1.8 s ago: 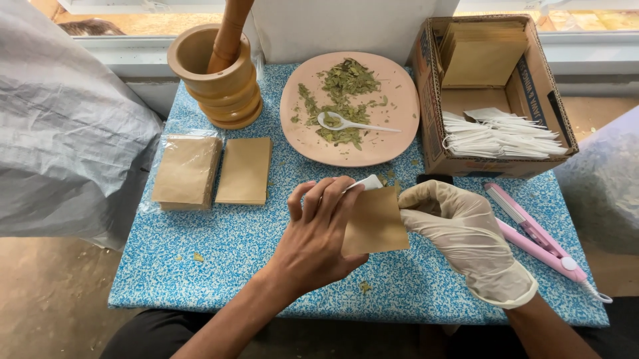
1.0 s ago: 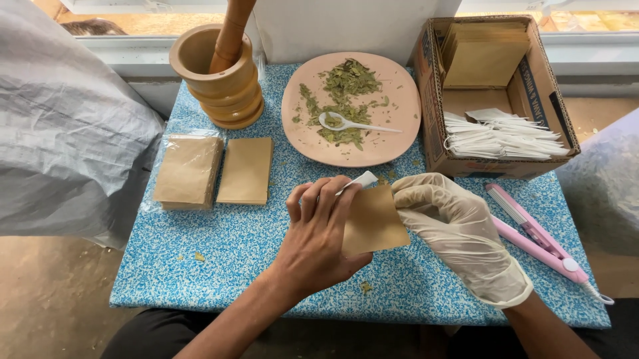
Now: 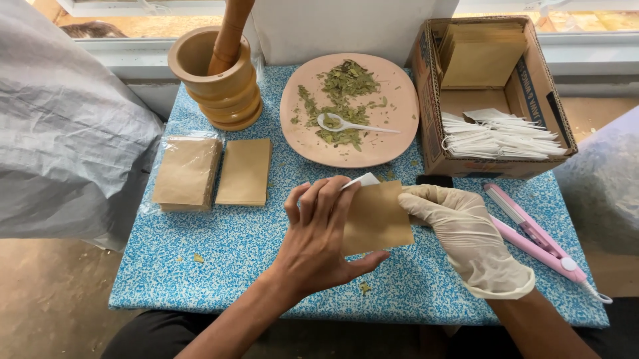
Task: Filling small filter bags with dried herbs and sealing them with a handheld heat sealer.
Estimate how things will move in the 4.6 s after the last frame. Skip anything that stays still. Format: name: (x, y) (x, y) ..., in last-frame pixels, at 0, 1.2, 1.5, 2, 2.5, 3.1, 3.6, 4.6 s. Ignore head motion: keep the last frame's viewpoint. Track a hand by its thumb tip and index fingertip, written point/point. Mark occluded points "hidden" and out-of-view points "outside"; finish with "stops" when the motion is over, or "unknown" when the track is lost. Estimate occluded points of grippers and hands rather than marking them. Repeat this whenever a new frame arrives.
brown paper envelope: (369, 218) (362, 225) (355, 233) (358, 225) (365, 232) (368, 209) (370, 212) (371, 215)
filled white filter bag: (361, 182) (356, 181) (359, 197) (360, 198) (364, 205) (350, 171) (355, 180) (358, 182)
left hand: (390, 256)/(354, 185) (368, 224)/(354, 184) (351, 213)/(350, 206) (355, 214)/(357, 212) (360, 220)/(363, 219) (377, 254)/(347, 179) (374, 246)/(349, 180) (363, 238)/(354, 184)
right hand: (403, 198)/(398, 194) (386, 229)/(379, 207) (371, 240)/(361, 224) (358, 258)/(342, 224) (353, 248)/(351, 228) (378, 216)/(371, 213) (379, 218)/(371, 215) (364, 232)/(362, 219)

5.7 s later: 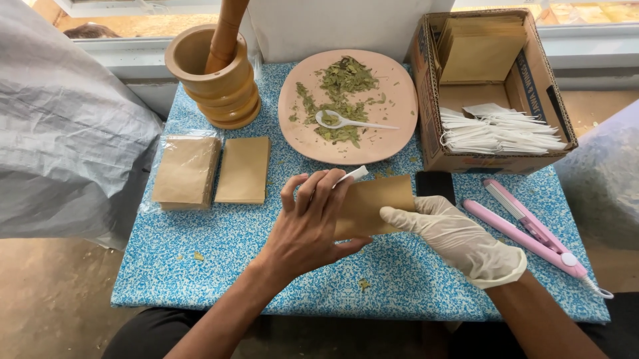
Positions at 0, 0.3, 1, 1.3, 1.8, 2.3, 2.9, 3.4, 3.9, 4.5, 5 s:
brown paper envelope: (368, 207) (369, 208) (366, 220) (368, 220) (367, 220) (366, 220) (366, 221) (364, 222) (368, 236) (377, 258) (356, 228)
filled white filter bag: (351, 177) (352, 175) (365, 189) (366, 191) (364, 189) (364, 190) (366, 188) (366, 195) (370, 201) (388, 221) (407, 199)
left hand: (365, 233)/(350, 178) (369, 233)/(351, 178) (373, 242)/(364, 191) (370, 238)/(365, 193) (370, 236)/(364, 191) (371, 236)/(363, 193) (379, 242)/(362, 192) (384, 247)/(364, 197) (385, 267)/(369, 204) (397, 288)/(386, 224) (382, 266)/(362, 193)
right hand: (366, 209)/(362, 203) (373, 205)/(368, 205) (365, 226)/(365, 235) (359, 231)/(358, 236) (370, 233)/(367, 238) (360, 234)/(356, 233) (363, 241)/(357, 235) (357, 248)/(352, 244) (399, 212)/(392, 184) (383, 223)/(373, 206) (402, 198)/(397, 185)

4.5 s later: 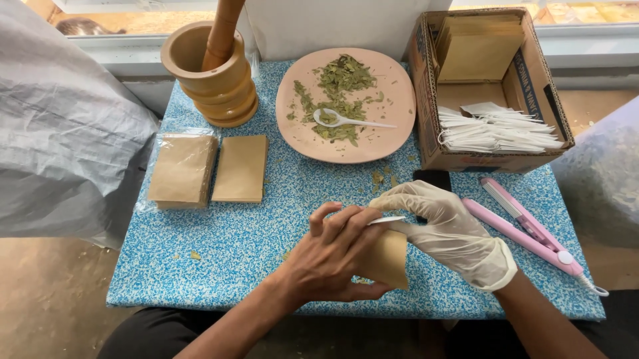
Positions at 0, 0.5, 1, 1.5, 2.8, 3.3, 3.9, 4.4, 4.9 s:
brown paper envelope: (375, 258) (354, 228) (345, 213) (348, 216) stops
filled white filter bag: (386, 220) (405, 198) (395, 212) (396, 220) stops
left hand: (395, 288)/(384, 224) (380, 266)/(360, 193) (374, 246)/(347, 179) (377, 251)/(350, 183) stops
right hand: (381, 223)/(371, 206) (400, 197)/(395, 185) (393, 216)/(380, 187) (387, 223)/(375, 198) (391, 230)/(379, 200) (391, 231)/(377, 202) (387, 228)/(376, 201) (388, 231)/(378, 207) (392, 235)/(382, 205)

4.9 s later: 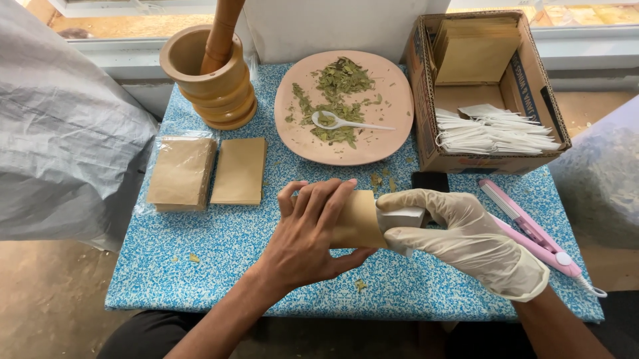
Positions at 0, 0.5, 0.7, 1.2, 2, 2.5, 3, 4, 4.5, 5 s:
brown paper envelope: (349, 220) (349, 221) (349, 221) (349, 220) (350, 222) (350, 223) (349, 215) (353, 220) (356, 222) (360, 230)
filled white filter bag: (400, 221) (399, 222) (399, 222) (398, 221) (400, 233) (399, 237) (397, 240) (397, 231) stops
left hand: (376, 252)/(350, 185) (377, 253)/(351, 185) (377, 253)/(351, 185) (376, 253)/(351, 185) (374, 254)/(353, 188) (372, 252)/(354, 190) (373, 245)/(390, 215) (376, 251)/(377, 222) (375, 254)/(379, 222) (378, 264)/(379, 227)
right hand: (391, 236)/(381, 206) (387, 233)/(379, 205) (388, 235)/(380, 205) (388, 228)/(378, 207) (388, 242)/(384, 232) (385, 233)/(390, 233) (380, 233)/(378, 231) (378, 236)/(374, 218) (382, 226)/(378, 223) (372, 234)/(371, 231)

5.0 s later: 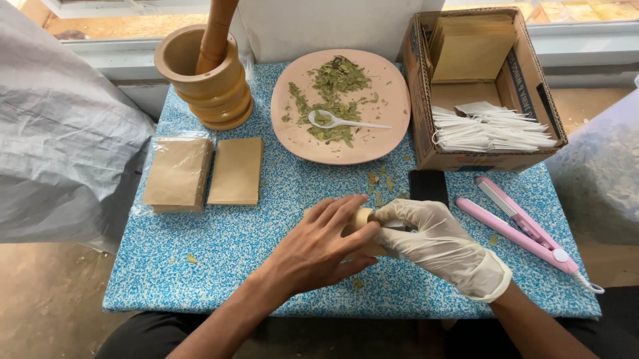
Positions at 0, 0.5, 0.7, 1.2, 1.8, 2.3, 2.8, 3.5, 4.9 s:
brown paper envelope: (357, 229) (358, 236) (357, 242) (365, 237) (366, 240) (362, 239) (364, 240) (361, 239) (360, 234)
filled white filter bag: (392, 231) (397, 246) (396, 245) (404, 250) (404, 245) (397, 246) (398, 243) (399, 240) (399, 249)
left hand: (375, 263)/(376, 226) (378, 262)/(375, 209) (380, 269)/(379, 212) (385, 278)/(372, 198) (385, 286)/(380, 209) (385, 275)/(378, 211) (385, 272)/(386, 217) (385, 266)/(386, 217) (382, 260)/(384, 213)
right hand: (369, 233)/(368, 230) (381, 226)/(377, 231) (384, 232)/(367, 225) (381, 228)/(383, 243) (393, 245)/(370, 240) (391, 239)/(368, 241) (378, 239)/(370, 242) (361, 240)/(370, 240) (355, 225)/(353, 226)

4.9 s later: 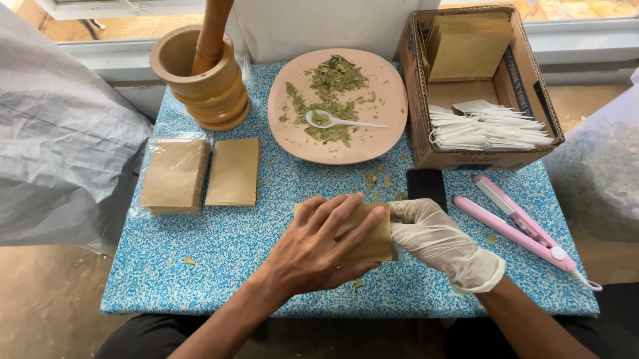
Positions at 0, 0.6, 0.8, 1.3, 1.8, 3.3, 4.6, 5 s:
brown paper envelope: (357, 234) (357, 230) (357, 231) (356, 229) (349, 226) (344, 217) stops
filled white filter bag: (397, 248) (397, 244) (397, 243) (397, 239) (397, 222) (398, 194) (403, 198) (396, 209)
left hand: (380, 260)/(381, 213) (380, 257)/(391, 234) (378, 258)/(390, 233) (375, 258)/(386, 226) (368, 253)/(378, 216) (366, 243)/(362, 196) (360, 244)/(363, 200) (362, 247)/(362, 199)
right hand: (353, 225)/(350, 226) (359, 237)/(356, 230) (358, 239)/(355, 231) (360, 236)/(365, 224) (380, 214)/(380, 204) (377, 212)/(386, 187) (397, 190)/(398, 191) (396, 204)/(390, 159)

